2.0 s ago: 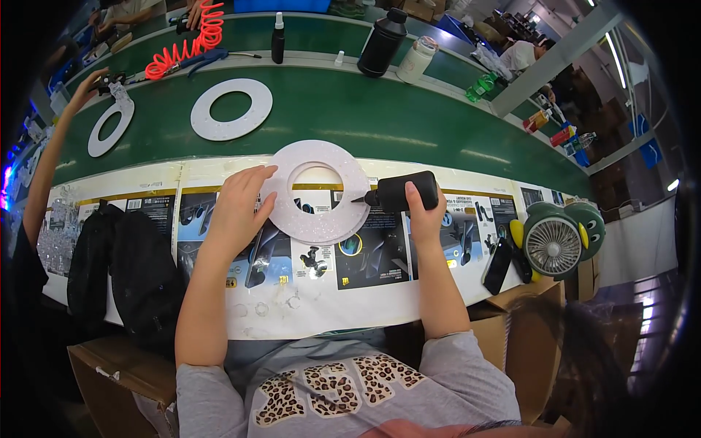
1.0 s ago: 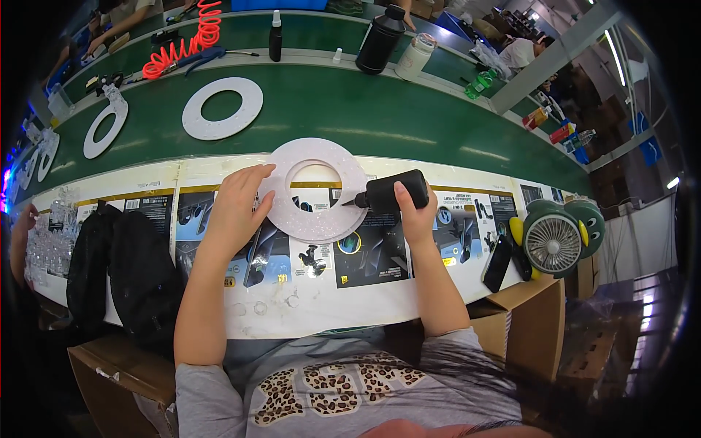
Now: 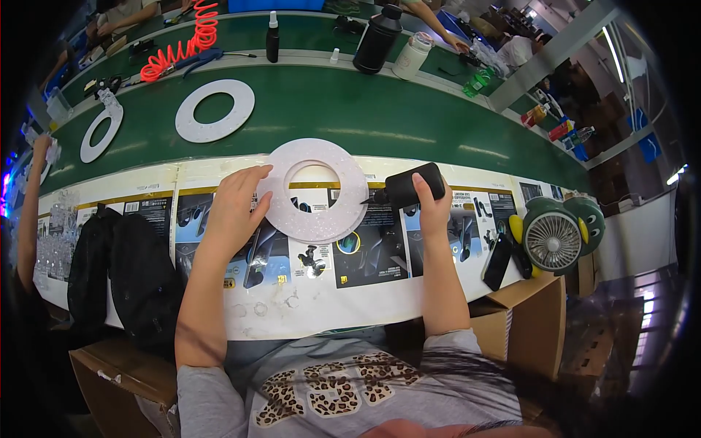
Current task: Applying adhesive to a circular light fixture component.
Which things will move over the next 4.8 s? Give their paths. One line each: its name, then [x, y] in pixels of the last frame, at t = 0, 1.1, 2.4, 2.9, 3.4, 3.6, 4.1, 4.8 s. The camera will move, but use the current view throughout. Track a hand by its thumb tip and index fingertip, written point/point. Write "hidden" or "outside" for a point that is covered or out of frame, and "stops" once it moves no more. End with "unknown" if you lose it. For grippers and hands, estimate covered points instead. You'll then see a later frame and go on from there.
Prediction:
black glue bottle: [412, 187] [408, 191] [397, 195] [389, 199] [385, 199] [387, 198] [391, 197] [384, 202]
white ring plate: [317, 189] [317, 189] [315, 189] [320, 193] [320, 193] [319, 193] [327, 197] [336, 200]
white ring plate: [315, 194] [315, 194] [315, 194] [320, 195] [320, 195] [319, 195] [327, 199] [334, 199]
right hand: [417, 176]/[415, 178] [412, 180]/[411, 182] [402, 185]/[402, 188] [392, 191]/[389, 191] [387, 192]/[386, 193] [388, 189]/[389, 194] [395, 189]/[393, 191] [385, 194]/[385, 198]

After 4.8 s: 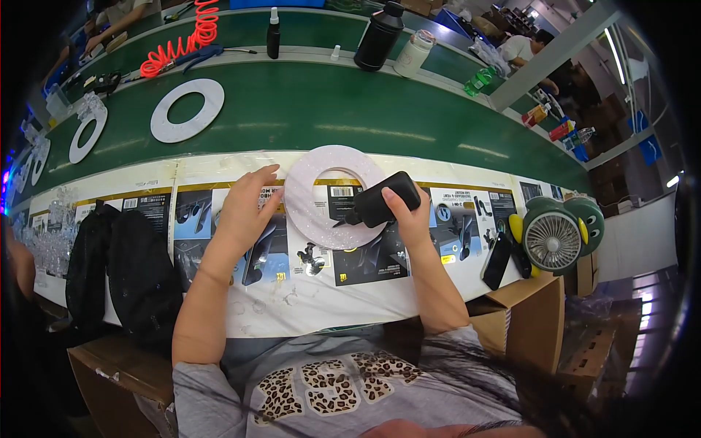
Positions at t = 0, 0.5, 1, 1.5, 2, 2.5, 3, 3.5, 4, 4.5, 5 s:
black glue bottle: [384, 199] [385, 199] [387, 199] [382, 202] [379, 204] [391, 199] [403, 194] [403, 195] [404, 194] [421, 181] [419, 177]
white ring plate: [336, 197] [337, 196] [329, 190] [327, 188] [328, 188] [328, 188] [328, 188] [328, 188] [327, 188] [322, 186] [317, 99]
left hand: [280, 195]/[274, 165] [319, 246]/[325, 203] [311, 245]/[314, 209] [312, 241]/[313, 206] unknown
right hand: [386, 192]/[386, 195] [385, 191]/[385, 194] [390, 190]/[388, 193] [382, 195]/[381, 197] [379, 197]/[378, 197] [394, 191]/[390, 193] [405, 186]/[404, 188] [403, 186]/[402, 188] [404, 185]/[404, 186] [432, 167]/[424, 168] [430, 164]/[426, 160]

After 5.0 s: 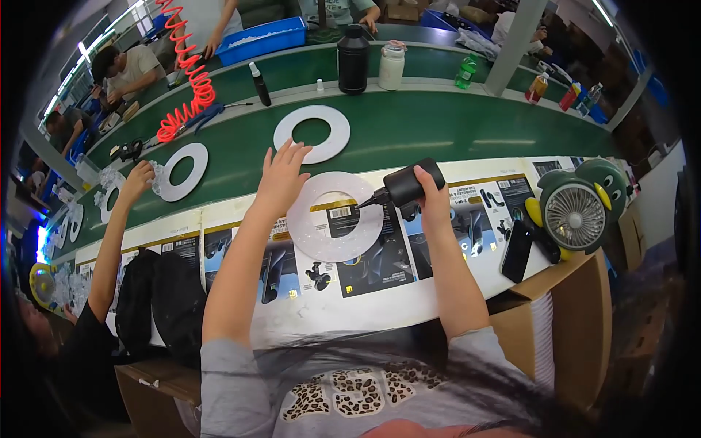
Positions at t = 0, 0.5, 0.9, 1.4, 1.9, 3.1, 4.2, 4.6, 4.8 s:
black glue bottle: [411, 184] [375, 209] [366, 218] [368, 217] [374, 219] [369, 224] [385, 211] [391, 207] [391, 206]
white ring plate: [311, 134] [293, 140] stops
left hand: [303, 174]/[307, 152] [286, 232]/[291, 215] stops
right hand: [416, 169]/[416, 166] [373, 202]/[376, 201] [363, 213]/[366, 212] [365, 210]/[368, 210] [372, 211]/[372, 209] [364, 219]/[365, 217] unknown

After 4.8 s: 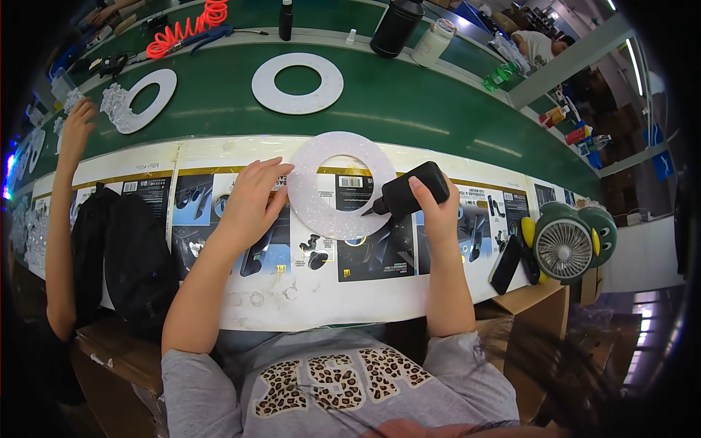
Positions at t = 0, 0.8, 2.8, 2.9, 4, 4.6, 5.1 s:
black glue bottle: [413, 191] [408, 201] [429, 181] [429, 182] [438, 177] [432, 178] [432, 176]
right hand: [412, 181]/[414, 184] [405, 192]/[406, 192] [433, 171]/[431, 171] [433, 171]/[431, 171] [444, 164]/[441, 167] [437, 165]/[435, 166] [437, 164]/[435, 166]

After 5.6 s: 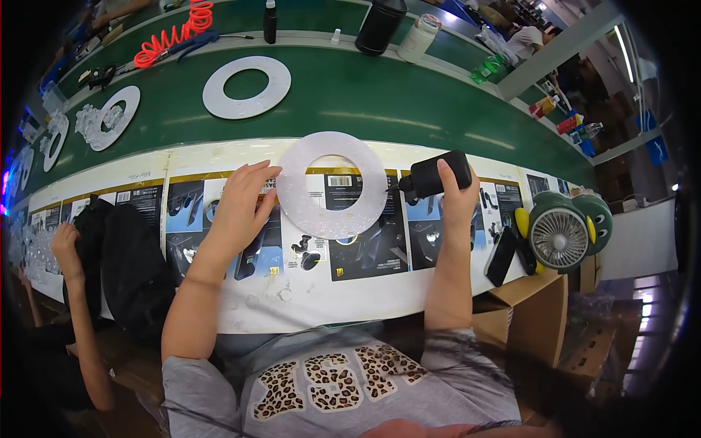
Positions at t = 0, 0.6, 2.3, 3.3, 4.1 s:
black glue bottle: [438, 175] [433, 175] [430, 180] [442, 171] [399, 174]
white ring plate: [332, 185] [332, 185] [332, 185] [333, 185] [328, 216]
left hand: [272, 194]/[277, 171] [272, 194]/[277, 171] [272, 195]/[277, 172] [318, 244]/[328, 208] [295, 212]/[298, 184]
right hand: [442, 161]/[441, 164] [436, 162]/[435, 167] [432, 165]/[431, 170] [456, 155]/[451, 153] [403, 165]/[400, 164]

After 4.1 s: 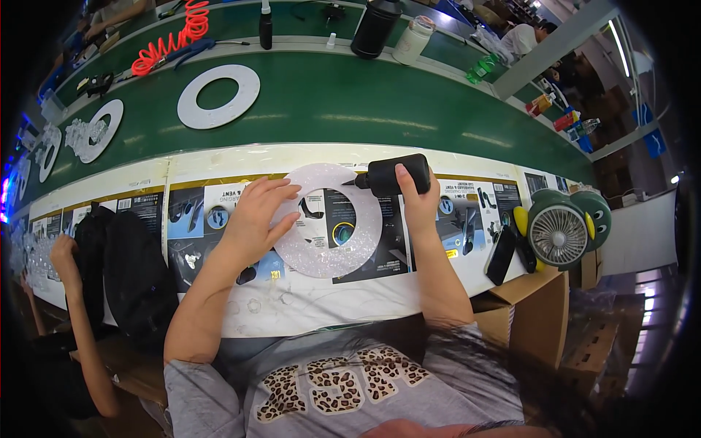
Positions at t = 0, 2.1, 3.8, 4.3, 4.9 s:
black glue bottle: [395, 176] [407, 170] [421, 174] [405, 178] [404, 178]
right hand: [399, 167]/[396, 166] [411, 163]/[410, 158] [427, 164]/[424, 163] [407, 170]/[406, 170] [404, 169]/[404, 169]

